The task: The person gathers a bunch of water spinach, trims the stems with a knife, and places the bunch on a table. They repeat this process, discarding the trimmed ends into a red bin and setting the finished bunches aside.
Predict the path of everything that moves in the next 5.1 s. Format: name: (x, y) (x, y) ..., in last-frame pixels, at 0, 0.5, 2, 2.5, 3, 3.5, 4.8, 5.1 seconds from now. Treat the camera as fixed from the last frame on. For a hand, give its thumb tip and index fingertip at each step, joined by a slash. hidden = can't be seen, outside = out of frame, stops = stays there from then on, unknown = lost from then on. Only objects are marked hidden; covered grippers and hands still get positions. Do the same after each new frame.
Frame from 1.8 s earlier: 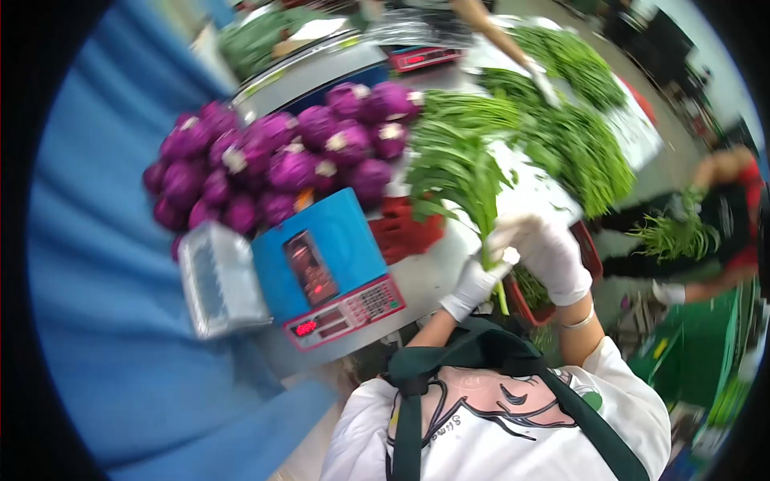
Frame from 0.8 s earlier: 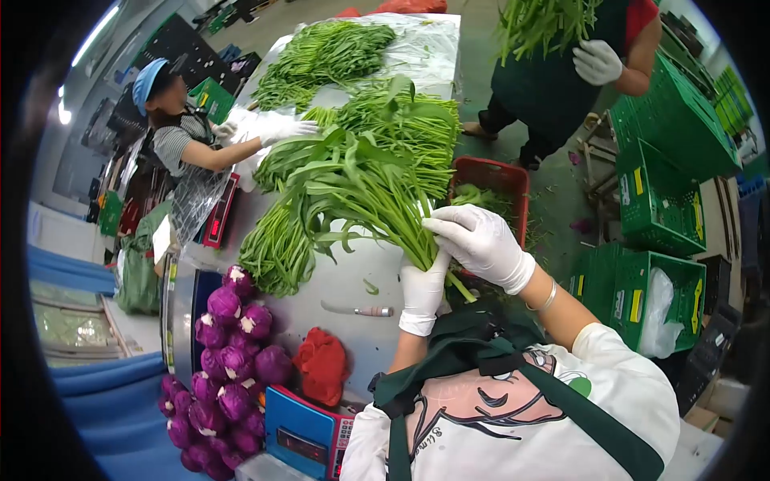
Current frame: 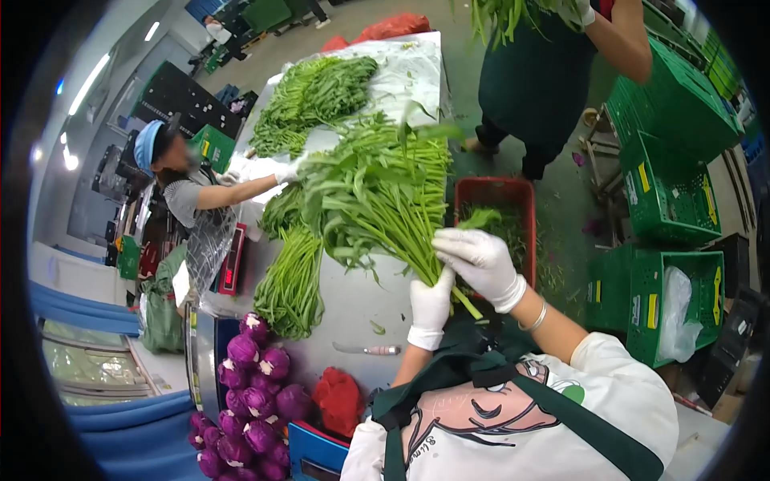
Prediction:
bunch of water spinach: (387, 216) (365, 227) (373, 230) (367, 248) (352, 252) (353, 242) (331, 270) (350, 256)
left hand: (450, 265)/(448, 262) (430, 269)/(426, 262) (430, 276)/(418, 274) (428, 283)/(413, 269) (388, 265)/(390, 264) (407, 269)/(406, 263) (394, 294)/(392, 280) (421, 301)/(410, 276)
right hand: (443, 256)/(439, 244) (430, 277)/(424, 269) (441, 281)/(438, 279) (430, 280)/(428, 274) (435, 312)/(434, 305) (417, 265)/(412, 243) (421, 260)/(413, 245) (387, 306)/(388, 294)

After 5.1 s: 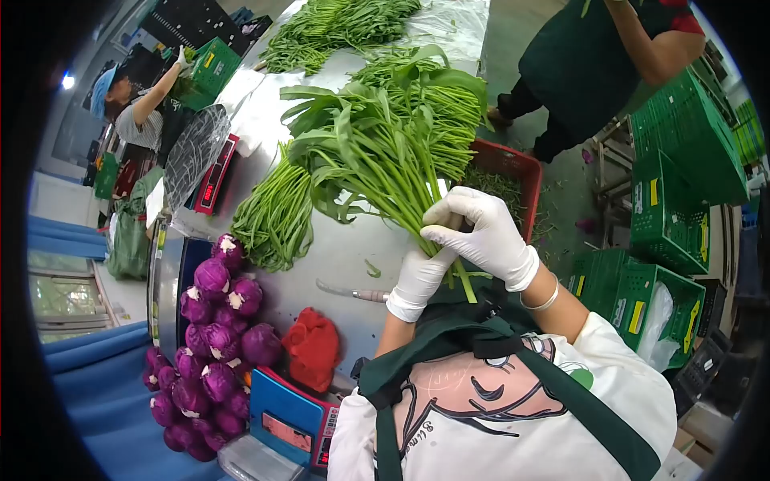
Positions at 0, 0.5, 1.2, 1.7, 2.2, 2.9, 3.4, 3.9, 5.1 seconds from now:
bunch of water spinach: (385, 171) (392, 166) (383, 184) (356, 190) (394, 170) (405, 156) (383, 170) (402, 156) (373, 166)
left hand: (462, 239)/(450, 209) (474, 237)/(461, 203) (461, 241)/(459, 222) (415, 214)/(412, 204) (464, 236)/(450, 212) (467, 243)/(460, 221) (445, 223)/(433, 204) (464, 233)/(454, 212) (443, 228)/(435, 213)
right hand: (430, 236)/(434, 221) (439, 224)/(445, 211) (477, 217)/(470, 218) (533, 199)/(524, 193) (440, 209)/(457, 189) (450, 212)/(444, 195) (470, 250)/(471, 243) (442, 221)/(448, 200) (567, 273)/(686, 104)

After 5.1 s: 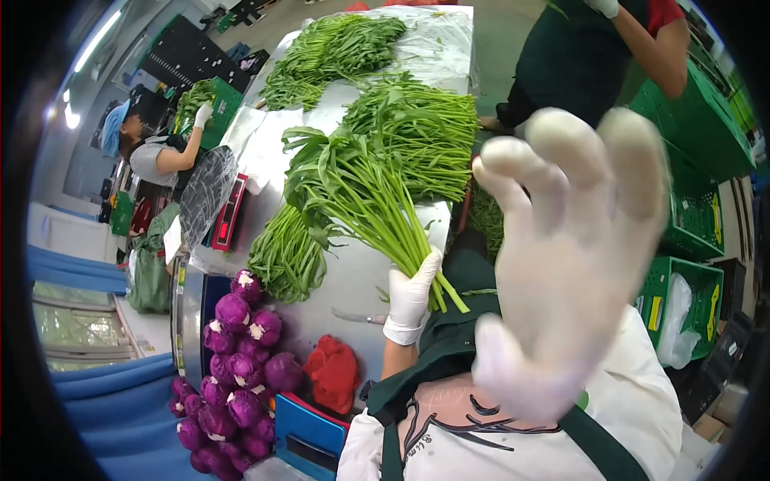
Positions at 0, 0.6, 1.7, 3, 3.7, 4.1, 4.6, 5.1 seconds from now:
bunch of water spinach: (367, 202) (354, 199) (359, 181) (386, 161) (388, 170) (380, 170) (396, 169) (441, 165)
left hand: (438, 254)/(431, 239) (432, 254)/(432, 254) (428, 254)/(411, 233) (426, 251)/(406, 239) (423, 247)/(417, 238) (425, 239)/(409, 237) (439, 243)/(421, 237) (455, 266)/(436, 241)
right hand: (510, 305)/(635, 104) (478, 422)/(487, 391) (408, 243)/(397, 235) (421, 229)/(425, 207) (429, 275)/(430, 271) (437, 310)/(441, 305) (471, 229)/(471, 197) (429, 199)/(429, 195)

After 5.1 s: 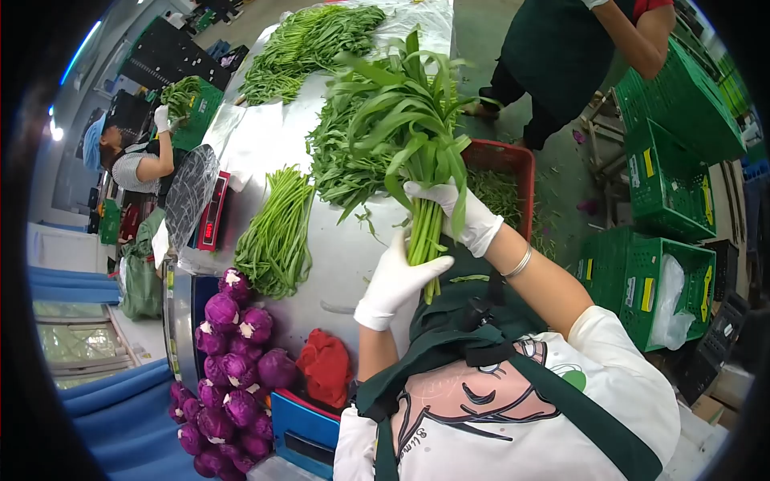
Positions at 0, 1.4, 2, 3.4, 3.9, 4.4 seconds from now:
bunch of water spinach: (419, 150) (393, 166) (401, 164) (401, 176) (407, 178) (410, 177)
left hand: (439, 254)/(418, 228) (432, 240)/(432, 230) (441, 247)/(439, 237) (422, 274)/(432, 260) stops
right hand: (408, 186)/(407, 182) (454, 215)/(448, 209) (477, 149)/(481, 146) (467, 177)/(467, 172) (491, 160)/(483, 172) (501, 166)/(491, 176)

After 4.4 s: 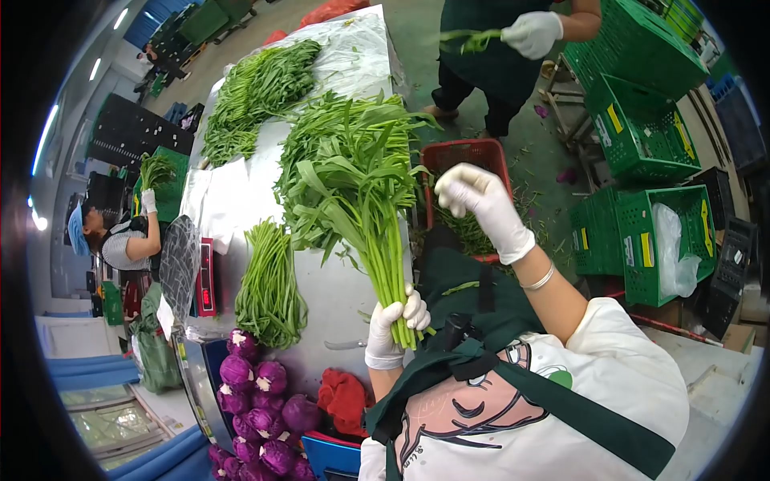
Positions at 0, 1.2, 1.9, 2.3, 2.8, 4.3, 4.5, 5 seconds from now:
bunch of water spinach: (363, 216) (439, 165) (483, 159) (441, 234) (437, 234) (429, 242) (428, 240) (477, 178)
left hand: (396, 305)/(408, 288) (394, 279)/(423, 268) (384, 258)/(414, 250) (293, 260)/(340, 209) (280, 281)/(322, 220) (315, 261)/(348, 231) (299, 265)/(329, 233) (288, 284)/(300, 256)
right hand: (447, 182)/(441, 193) (436, 238)/(435, 236) (515, 225)/(514, 224) (523, 272)/(512, 267) (526, 274)/(516, 272) (512, 225)/(512, 211) (516, 221)/(515, 209) (524, 218)/(524, 203)

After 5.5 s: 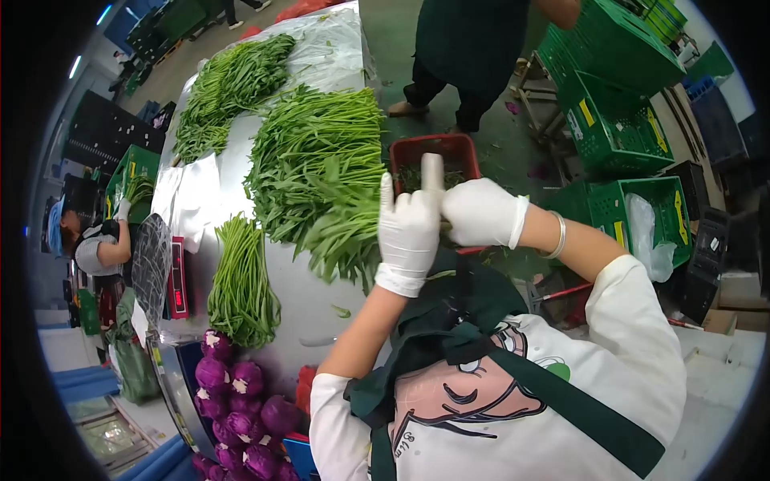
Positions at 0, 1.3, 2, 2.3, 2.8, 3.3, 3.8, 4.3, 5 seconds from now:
bunch of water spinach: (359, 226) (332, 278) (219, 386) (246, 386) (327, 314) (356, 288) (384, 269) (383, 275) (238, 333)
small curved knife: (322, 342) (322, 342) (320, 344) (323, 314) (365, 243) (434, 219) (465, 209) (444, 193) (364, 258)
left hand: (430, 206)/(429, 157) (308, 209)/(267, 190) (159, 365)/(162, 366) (219, 344)/(221, 351) (343, 248)/(340, 246) (392, 223)/(386, 222) (413, 217)/(408, 218) (367, 228)/(360, 235) (146, 320)/(158, 334)
right hand: (454, 224)/(455, 213) (208, 223)/(196, 179) (345, 351)/(334, 334) (346, 313)/(350, 310) (390, 260)/(383, 239) (443, 240)/(444, 227) (463, 230)/(464, 213) (451, 207)/(449, 196) (387, 261)/(384, 254)

